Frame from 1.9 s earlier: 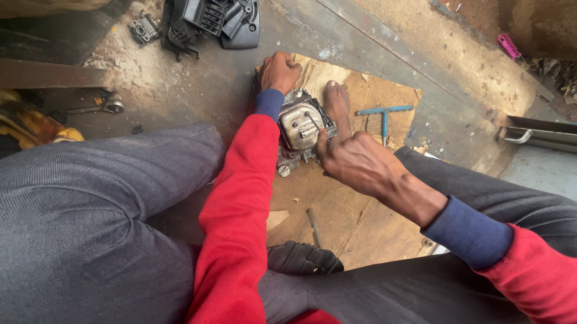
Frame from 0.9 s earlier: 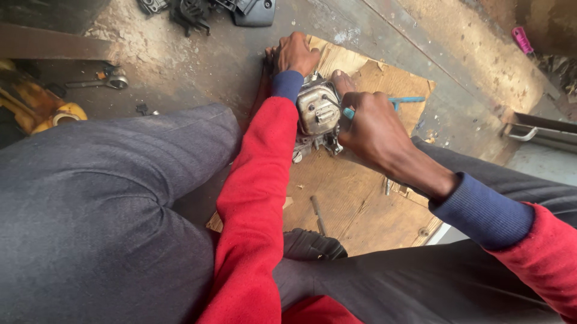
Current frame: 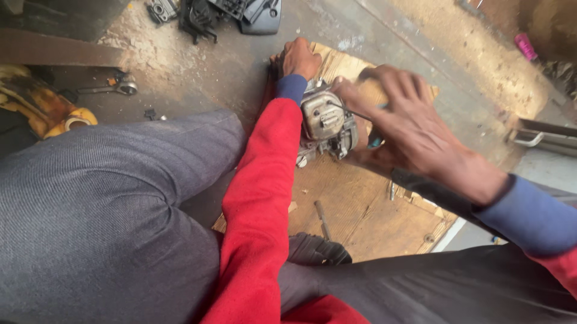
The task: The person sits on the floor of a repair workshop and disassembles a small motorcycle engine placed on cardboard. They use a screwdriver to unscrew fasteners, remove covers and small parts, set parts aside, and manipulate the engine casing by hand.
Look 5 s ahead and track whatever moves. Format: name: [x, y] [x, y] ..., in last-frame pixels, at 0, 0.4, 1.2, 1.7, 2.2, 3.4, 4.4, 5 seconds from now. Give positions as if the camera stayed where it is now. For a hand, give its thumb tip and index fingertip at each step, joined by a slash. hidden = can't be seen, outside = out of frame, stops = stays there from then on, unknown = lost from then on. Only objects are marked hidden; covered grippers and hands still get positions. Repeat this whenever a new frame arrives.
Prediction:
teal T-handle screwdriver: [368, 121] [377, 121] [369, 124] [357, 132] [357, 125] [358, 122] [368, 121] [365, 119]
left hand: [319, 51]/[311, 46] [319, 51]/[311, 47] [347, 124]/[358, 110] [343, 120]/[343, 114] [341, 115]/[340, 114] [335, 115]/[342, 109] [337, 118]/[345, 112] [338, 113]/[342, 110]
right hand: [358, 154]/[346, 91] [358, 152]/[358, 111] [376, 134]/[357, 125] [372, 145]/[387, 117] [386, 144]/[391, 127] [373, 136]/[379, 116] [385, 136]/[407, 110] [383, 137]/[407, 113]

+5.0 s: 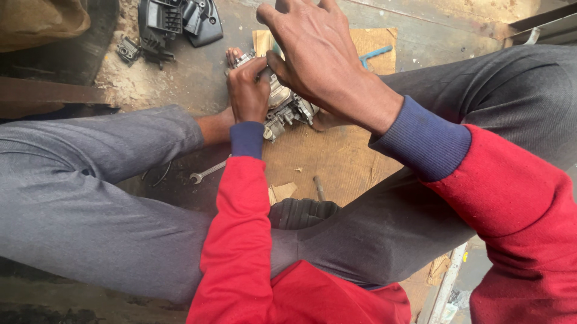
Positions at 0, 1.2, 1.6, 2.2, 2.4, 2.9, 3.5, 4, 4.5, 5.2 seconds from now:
teal T-handle screwdriver: [273, 56] [278, 55] [280, 68] [274, 74] [269, 72] [295, 38] [271, 82] [285, 88] [269, 84] [258, 80]
left hand: [267, 69]/[266, 63] [274, 72]/[269, 62] [279, 73]/[272, 61] [275, 77]/[270, 64] [268, 76]/[269, 67] [257, 61]/[247, 51] [239, 61]/[233, 63] [239, 59]/[227, 57] [242, 56]/[228, 53] [238, 50]/[222, 45]
right hand: [276, 57]/[269, 18] [275, 57]/[275, 20] [287, 95]/[263, 29] [280, 65]/[269, 48] [284, 66]/[286, 62] [300, 32]/[297, 21] [275, 90]/[270, 78] [279, 97]/[274, 94] [267, 89]/[262, 78] [279, 81]/[295, 72]

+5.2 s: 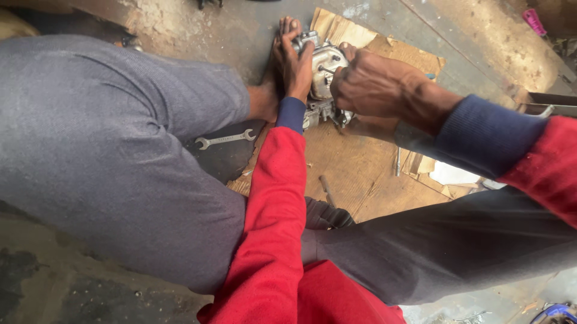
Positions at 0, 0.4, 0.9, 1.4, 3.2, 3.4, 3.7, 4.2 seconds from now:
teal T-handle screwdriver: [332, 73] [360, 76] [361, 82] [365, 82] [358, 61] [349, 75] [357, 67] [364, 80]
small metal engine block: [323, 94] [322, 93] [328, 105] stops
left hand: [315, 30]/[296, 17] [308, 28]/[291, 16] [325, 48]/[335, 33] [349, 81]/[356, 70] [333, 79]/[343, 70] [336, 80]/[341, 71] [337, 77]/[351, 68] [334, 83]/[342, 72]
right hand: [354, 82]/[374, 80] [345, 85]/[383, 46] [364, 120]/[347, 83] [372, 112]/[359, 104] [381, 109]/[375, 87] unknown

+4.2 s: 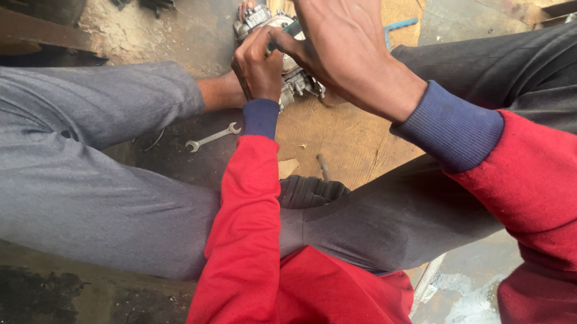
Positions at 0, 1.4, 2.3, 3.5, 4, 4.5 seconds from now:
teal T-handle screwdriver: [287, 34] [282, 36] [276, 40] [278, 42] [277, 45] [274, 37]
left hand: [271, 48]/[274, 34] [273, 43]/[281, 36] [273, 43]/[276, 34] [276, 37]/[271, 38] [275, 43]/[275, 40] [281, 37]/[270, 26]
right hand: [274, 33]/outside [302, 35]/[301, 26] [292, 44]/[288, 34] [291, 51]/[302, 36] [294, 57]/[274, 33] [302, 43]/[296, 31]

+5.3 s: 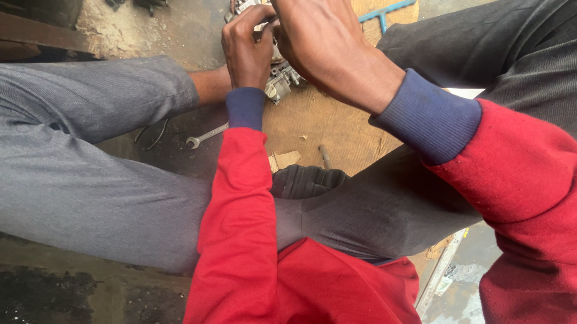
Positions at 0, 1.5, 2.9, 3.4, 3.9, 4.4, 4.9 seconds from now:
teal T-handle screwdriver: [268, 22] [274, 18] hidden [251, 14] outside outside outside
silver metal valve cover: [276, 51] hidden hidden hidden hidden [279, 20] outside
left hand: [275, 20]/[272, 12] [264, 18]/[265, 17] [255, 32]/[254, 23] [260, 36]/[257, 25] [287, 61]/[260, 20] [288, 61]/outside outside
right hand: [291, 28]/[284, 12] [259, 19]/[278, 2] [268, 32]/[247, 14] [267, 38]/[254, 5] [267, 24]/outside unknown

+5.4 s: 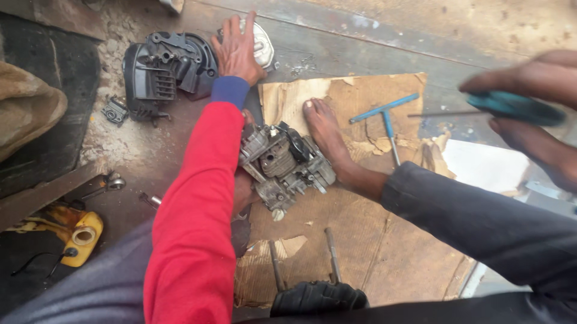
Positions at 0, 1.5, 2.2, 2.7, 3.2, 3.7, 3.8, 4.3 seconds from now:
teal T-handle screwdriver: [491, 110] [502, 140] [505, 179] [492, 170] [406, 188] [388, 169] [389, 160] [378, 167]
silver metal valve cover: [256, 47] [248, 60] stops
small metal engine block: [284, 167] [288, 167] [311, 165] [314, 154] [314, 160] [311, 154] stops
left hand: [264, 73]/[253, 9] [271, 172]/[259, 127] [328, 179]/[313, 139] [344, 161]/[306, 131] [347, 165]/[312, 144] [347, 160]/[312, 141] stops
right hand: [486, 121]/[459, 88] [509, 153]/[481, 107] [511, 189]/[483, 148] [491, 181]/[462, 146] [405, 195]/[386, 156] [390, 170]/[370, 135] [393, 154]/[376, 122] [381, 164]/[377, 138]

